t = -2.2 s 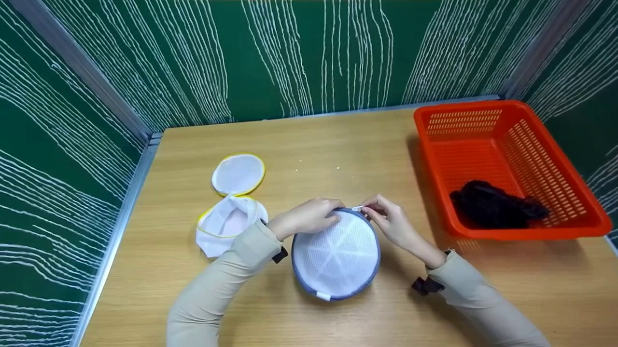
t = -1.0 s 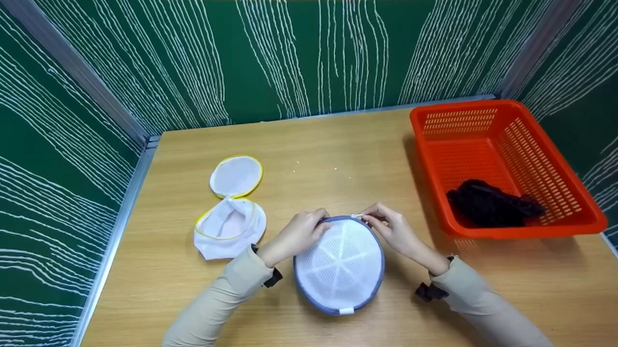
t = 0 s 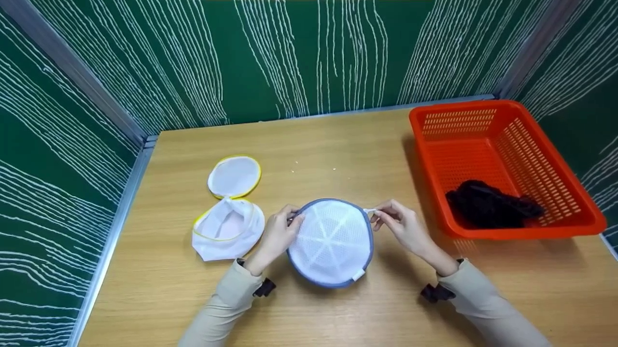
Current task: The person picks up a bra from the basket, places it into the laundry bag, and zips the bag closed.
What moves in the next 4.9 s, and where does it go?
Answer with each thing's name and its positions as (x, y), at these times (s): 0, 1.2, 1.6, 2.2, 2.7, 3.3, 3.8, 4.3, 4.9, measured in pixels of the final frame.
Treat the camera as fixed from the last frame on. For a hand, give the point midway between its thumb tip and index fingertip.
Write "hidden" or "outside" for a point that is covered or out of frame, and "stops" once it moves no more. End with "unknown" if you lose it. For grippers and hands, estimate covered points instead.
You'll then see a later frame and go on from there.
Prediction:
left hand: (316, 212) (355, 197) (357, 204) (349, 212) (340, 211) (324, 210) (318, 212) (322, 215) (313, 227)
right hand: (387, 212) (381, 209) (380, 210) (378, 213) (381, 213) (388, 214) (392, 218) (396, 222) (402, 221)

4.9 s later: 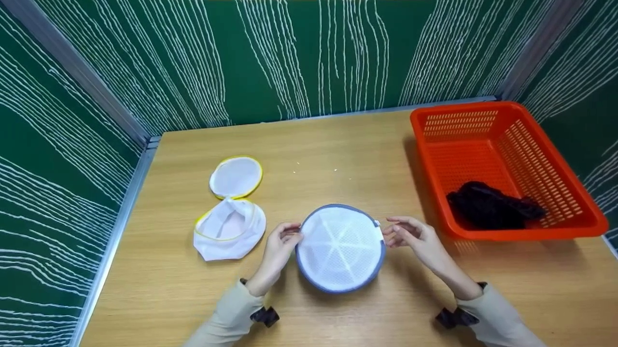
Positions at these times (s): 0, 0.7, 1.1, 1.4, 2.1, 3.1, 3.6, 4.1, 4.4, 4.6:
white mesh laundry bag with blue rim: (340, 249) (341, 249) (340, 248) (341, 241) (340, 207) (336, 160) (334, 145) stops
left hand: (313, 228) (310, 243) (312, 242) (312, 235) (313, 200) (316, 160) (316, 149) stops
right hand: (402, 222) (400, 238) (396, 239) (395, 230) (396, 193) (386, 152) (383, 141) (379, 140) (380, 142) (382, 145)

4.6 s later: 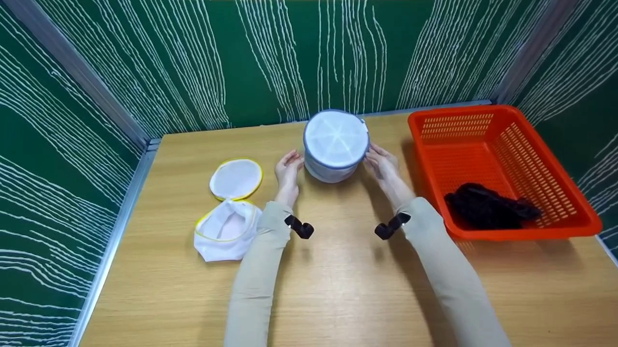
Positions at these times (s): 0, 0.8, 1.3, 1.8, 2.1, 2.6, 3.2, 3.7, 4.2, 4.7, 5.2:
white mesh laundry bag with yellow rim: (229, 225) (229, 225) (229, 225) (229, 225) (229, 225) (229, 225) (233, 223) (243, 224) (256, 222) (269, 219) (287, 222)
left hand: (312, 153) (295, 166) (276, 182) (247, 197) (226, 205) (207, 211) (213, 220) (226, 221) (239, 218) (254, 215) (272, 218)
right hand: (380, 147) (377, 151) (346, 170) (307, 193) (289, 201) (269, 205) (272, 212) (282, 213) (295, 208) (310, 204) (330, 207)

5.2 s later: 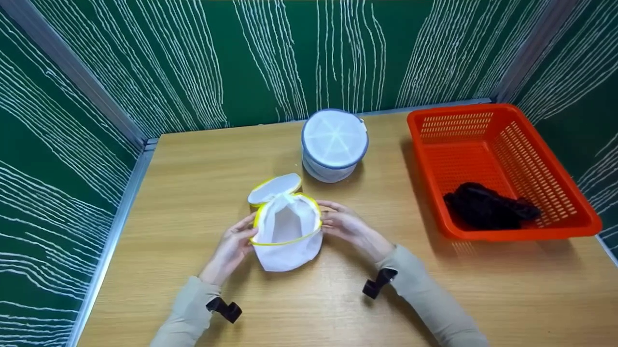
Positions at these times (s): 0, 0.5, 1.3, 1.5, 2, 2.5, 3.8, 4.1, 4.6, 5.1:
white mesh laundry bag with yellow rim: (286, 226) (313, 228) (341, 232) (342, 236) (342, 241) (340, 242) stops
black bra: (487, 208) (487, 208) (487, 208) (487, 208) (487, 208) (487, 208) (487, 208) (472, 208) stops
left hand: (270, 219) (298, 222) (327, 221) (329, 223) (330, 225) (329, 225) (325, 228) stops
right hand: (330, 208) (360, 212) (390, 218) (391, 220) (388, 221) (402, 228) (477, 194) (480, 199) (484, 205) (497, 202)

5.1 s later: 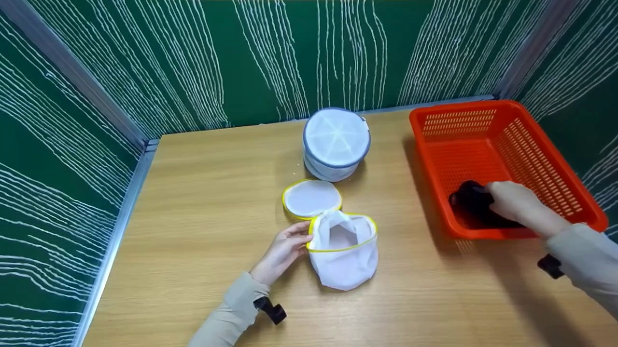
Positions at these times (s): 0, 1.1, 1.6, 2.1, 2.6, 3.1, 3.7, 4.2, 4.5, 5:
white mesh laundry bag with yellow rim: (340, 244) (339, 244) (339, 244) (339, 244) (339, 245) (339, 246) (336, 254) stops
black bra: (477, 204) (482, 171) (472, 160) (447, 162) (416, 168) (384, 179) (364, 203) (355, 211) (347, 213) (348, 223)
right hand: (501, 199) (511, 165) (503, 159) (481, 168) (453, 176) (430, 188) (403, 197) (389, 202) (383, 207) (380, 218)

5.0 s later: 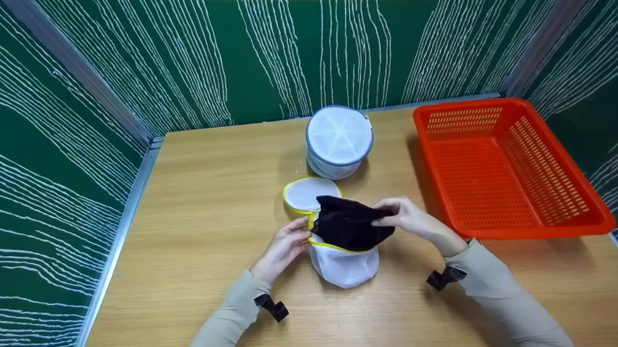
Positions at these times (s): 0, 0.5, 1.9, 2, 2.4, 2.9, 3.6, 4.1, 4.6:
white mesh laundry bag with yellow rim: (340, 256) (338, 260) (336, 249) (337, 248) (336, 248) stops
black bra: (351, 225) (352, 237) (338, 236) (337, 237) (339, 237) (345, 240) (334, 241) stops
left hand: (324, 224) (321, 221) (323, 223) (323, 223) (320, 222) (318, 222) (318, 223) (315, 222) (310, 221)
right hand: (382, 217) (383, 230) (361, 236) (360, 239) (361, 240) (372, 242) (360, 257) (371, 229) (378, 234)

